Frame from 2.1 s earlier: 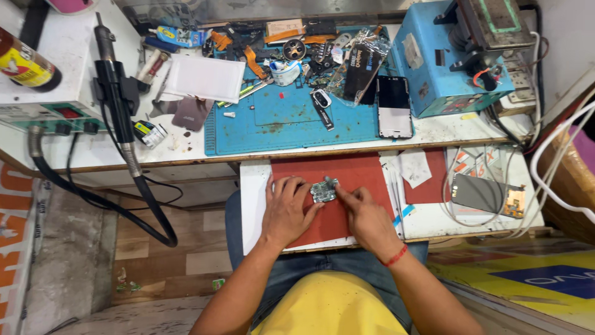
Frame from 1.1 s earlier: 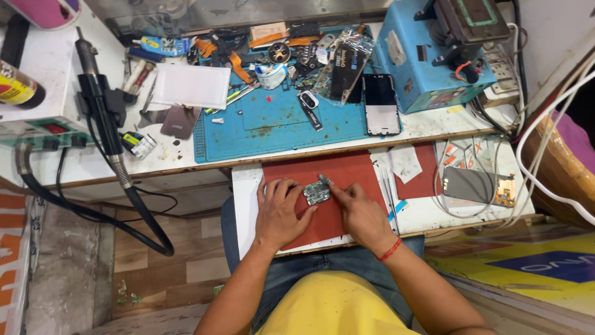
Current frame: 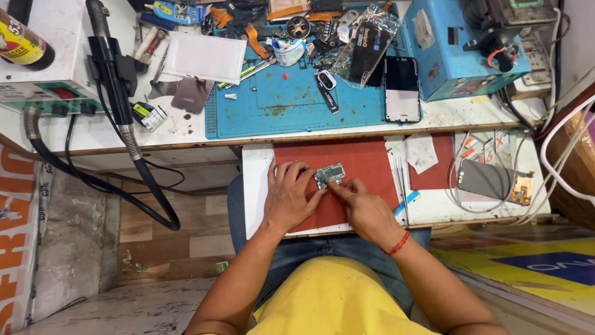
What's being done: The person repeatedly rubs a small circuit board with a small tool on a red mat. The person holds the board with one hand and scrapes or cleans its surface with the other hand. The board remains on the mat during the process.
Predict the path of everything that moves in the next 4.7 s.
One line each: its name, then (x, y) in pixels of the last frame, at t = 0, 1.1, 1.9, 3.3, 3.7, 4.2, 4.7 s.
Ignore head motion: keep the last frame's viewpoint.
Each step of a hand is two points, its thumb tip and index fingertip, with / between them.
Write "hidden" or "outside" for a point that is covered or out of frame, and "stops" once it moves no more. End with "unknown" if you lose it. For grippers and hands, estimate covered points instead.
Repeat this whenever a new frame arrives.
small purple-handled brush: (327, 181) (337, 166) (326, 181) (334, 165) (327, 182) stops

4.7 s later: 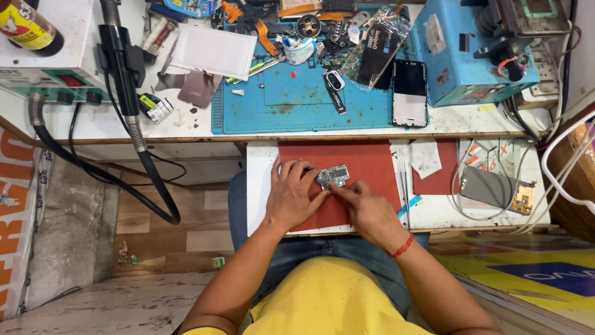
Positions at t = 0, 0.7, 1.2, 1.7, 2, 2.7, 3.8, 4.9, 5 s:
small purple-handled brush: (329, 184) (329, 183) (330, 182) (332, 180) (343, 168) (339, 167) (331, 181) (345, 172) (333, 178)
right hand: (351, 201)/(335, 180) (354, 201)/(334, 180) (352, 201)/(333, 182) (357, 201)/(335, 179) (362, 189)/(348, 168) (357, 190)/(344, 170) (350, 202)/(335, 181) (360, 199)/(347, 171) (354, 201)/(338, 178)

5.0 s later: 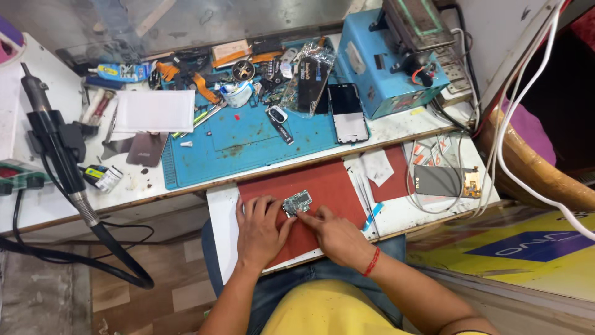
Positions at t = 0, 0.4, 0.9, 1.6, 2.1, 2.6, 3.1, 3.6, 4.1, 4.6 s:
small purple-handled brush: (297, 211) (304, 200) (296, 204) (300, 201) (301, 199) (300, 204) (300, 206) (294, 211) (296, 215) (298, 215)
left hand: (293, 221)/(281, 202) (296, 223)/(283, 205) (295, 225)/(293, 211) (297, 227)/(284, 205) (295, 226)/(281, 206) stops

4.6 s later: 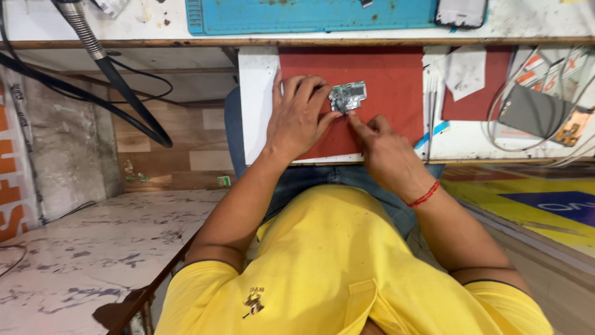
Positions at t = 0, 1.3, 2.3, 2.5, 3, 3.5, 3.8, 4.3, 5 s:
small purple-handled brush: (347, 109) (348, 109) (349, 97) (356, 83) (360, 101) (357, 84) (347, 101) (343, 108) (358, 87)
right hand: (365, 134)/(350, 107) (358, 136)/(350, 110) (374, 124)/(356, 93) (375, 119)/(360, 89) (374, 128)/(362, 100) (375, 121)/(357, 92) (373, 125)/(355, 94) (367, 133)/(353, 105) (369, 120)/(362, 94)

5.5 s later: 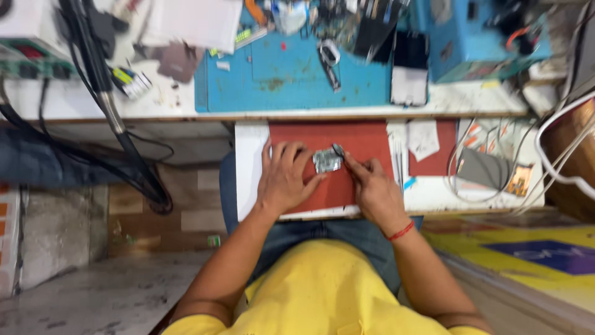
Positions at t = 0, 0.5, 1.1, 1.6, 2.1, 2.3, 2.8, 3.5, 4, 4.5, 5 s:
small green circuit board: (327, 160) (328, 161) (346, 158) (344, 161) (347, 158) (347, 160) (324, 161) (321, 161) (316, 166) stops
small purple-handled brush: (341, 153) (344, 153) (345, 162) (350, 165) (343, 169) (342, 163) (337, 158) (338, 153) (329, 157) (314, 168) (314, 172)
left hand: (322, 177)/(311, 152) (321, 176)/(312, 152) (341, 177)/(328, 152) (332, 177)/(329, 151) (330, 173)/(333, 149) (336, 175)/(331, 149) (322, 174)/(309, 152) (318, 178)/(307, 157) (313, 180)/(302, 161) (308, 183)/(296, 162) (307, 178)/(298, 160)
right hand: (355, 178)/(345, 155) (352, 179)/(347, 156) (351, 180)/(346, 156) (356, 186)/(348, 162) (354, 188)/(347, 168) (351, 183)/(344, 162) (355, 184)/(343, 159) (351, 187)/(337, 165) (344, 186)/(329, 163) (333, 181)/(317, 165) (345, 189)/(324, 169)

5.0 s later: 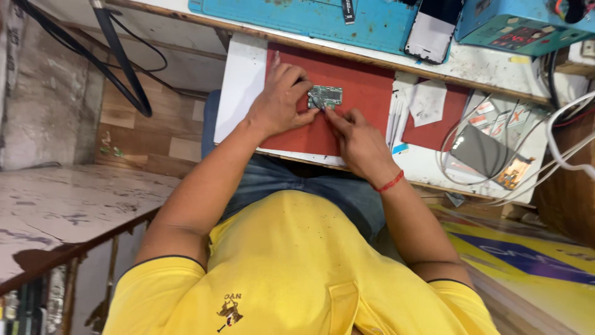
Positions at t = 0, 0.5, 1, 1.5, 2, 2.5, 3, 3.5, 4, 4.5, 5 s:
small green circuit board: (325, 97) (325, 96) (326, 90) (328, 90) (328, 89) (333, 93) (336, 91) (336, 99) (334, 96) (330, 90) (329, 98)
small purple-handled brush: (324, 105) (321, 104) (324, 100) (326, 101) (327, 100) (328, 104) (334, 97) (328, 110) (324, 106) (330, 93) (327, 107)
left hand: (314, 112)/(310, 89) (314, 112)/(309, 83) (316, 107)/(311, 80) (317, 109)/(312, 82) (320, 108)/(314, 80) (322, 109)/(317, 83) (326, 108)/(322, 82) (323, 112)/(320, 84) (322, 113)/(317, 89) (320, 107)/(314, 81) (320, 116)/(315, 88)
right hand: (352, 130)/(335, 104) (339, 127)/(325, 100) (341, 126)/(331, 98) (339, 124)/(329, 97) (345, 127)/(335, 98) (342, 126)/(336, 98) (353, 128)/(343, 94) (345, 134)/(333, 104) (346, 134)/(334, 104) (346, 119)/(337, 93) (353, 132)/(337, 104)

